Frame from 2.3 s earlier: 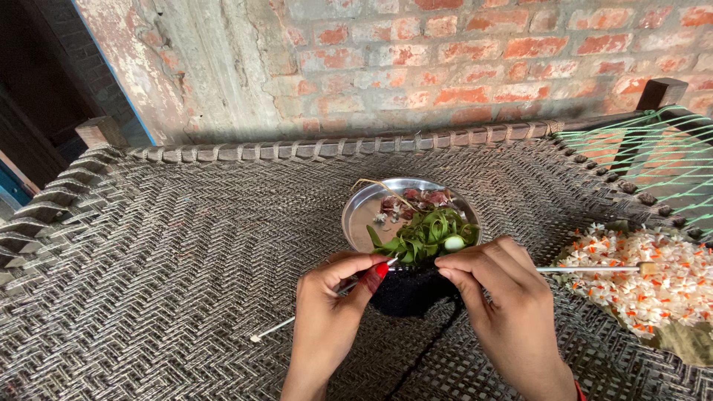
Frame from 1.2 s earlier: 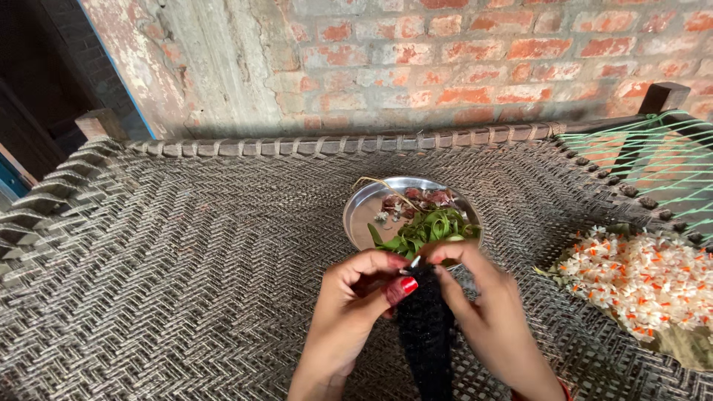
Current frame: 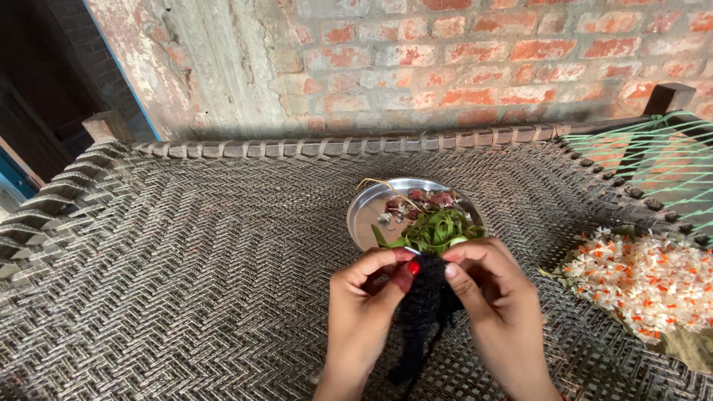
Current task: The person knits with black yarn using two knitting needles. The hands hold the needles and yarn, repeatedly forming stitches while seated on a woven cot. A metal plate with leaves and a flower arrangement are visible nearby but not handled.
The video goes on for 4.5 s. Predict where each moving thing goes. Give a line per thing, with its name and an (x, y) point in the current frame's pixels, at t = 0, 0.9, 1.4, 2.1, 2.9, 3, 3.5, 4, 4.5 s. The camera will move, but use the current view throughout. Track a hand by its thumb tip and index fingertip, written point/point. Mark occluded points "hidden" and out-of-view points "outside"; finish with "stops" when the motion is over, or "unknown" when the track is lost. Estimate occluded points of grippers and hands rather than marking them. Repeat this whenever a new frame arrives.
black knitted piece: (423, 306) (425, 290) (427, 290) (431, 288) (424, 301) (417, 297) (433, 319) (438, 318) (420, 292)
knitting needle with tan end cap: hidden (536, 268) (536, 266) (528, 262) hidden hidden hidden (494, 274) (482, 283)
knitting needle with small white knob: hidden (334, 318) (341, 313) (347, 319) (355, 326) (343, 335) (358, 333) (373, 331) (357, 321)
left hand: (413, 269)/(416, 251) (392, 274)/(401, 256) (393, 274)/(400, 254) (400, 273)/(406, 252) (412, 277)/(411, 263) (411, 276)/(407, 264) (418, 283)/(419, 269) (406, 283)/(416, 271) (399, 263)/(399, 248)
right hand: (449, 271)/(446, 260) (461, 277)/(445, 259) (458, 273)/(447, 258) (464, 264)/(458, 249) (464, 263)/(467, 249) (457, 267)/(460, 256) (445, 273)/(441, 262) (457, 269)/(457, 260) (445, 268)/(442, 259)

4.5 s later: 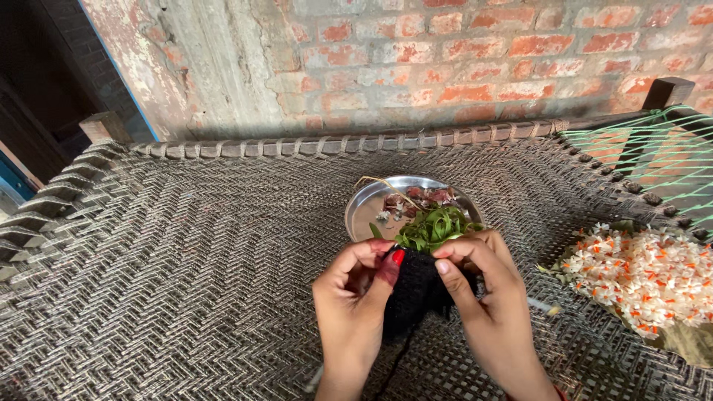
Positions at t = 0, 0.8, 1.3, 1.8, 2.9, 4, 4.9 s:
black knitted piece: (414, 290) (423, 284) (425, 307) (411, 289) (419, 287) (415, 296) (409, 312)
knitting needle with tan end cap: (477, 280) (522, 269) (505, 270) hidden (511, 256) (488, 265) (455, 273)
knitting needle with small white knob: (352, 320) (356, 307) (345, 320) (349, 333) (330, 325) (347, 305) (336, 270)
left hand: (393, 261)/(394, 246) (389, 270)/(399, 253) (389, 275)/(407, 252) (408, 274)/(400, 263) (391, 271)/(393, 251) (400, 261)/(401, 267) (365, 253)/(372, 261)
right hand: (440, 265)/(437, 256) (451, 262)/(441, 250) (442, 266)/(434, 255) (436, 269)/(436, 265) (445, 262)/(447, 252) (437, 264)/(429, 253) (423, 279)/(426, 259)

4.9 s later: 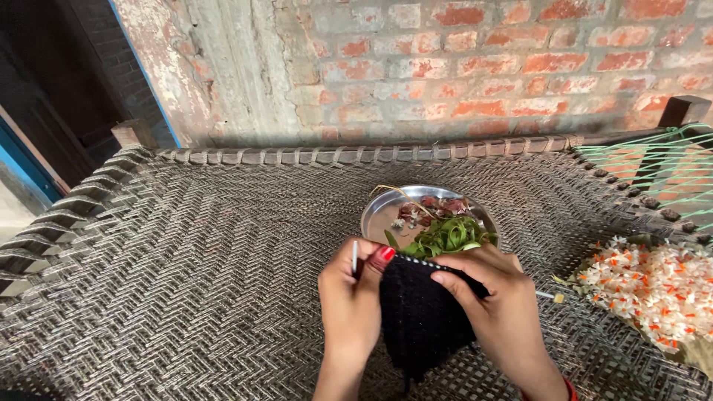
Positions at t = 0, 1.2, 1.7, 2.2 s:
black knitted piece: (423, 312) (386, 253) (368, 255) (354, 247)
knitting needle with tan end cap: (468, 275) (425, 249) (370, 246) (345, 257)
knitting needle with small white knob: (354, 271) (315, 265) (336, 268) (331, 286)
left hand: (382, 255)/(388, 263) (342, 242)/(314, 228) (356, 243)/(347, 242) (338, 245)/(339, 240)
right hand: (437, 281)/(440, 262) (459, 263)/(463, 250) (420, 292)/(413, 278) (371, 368)/(365, 334)

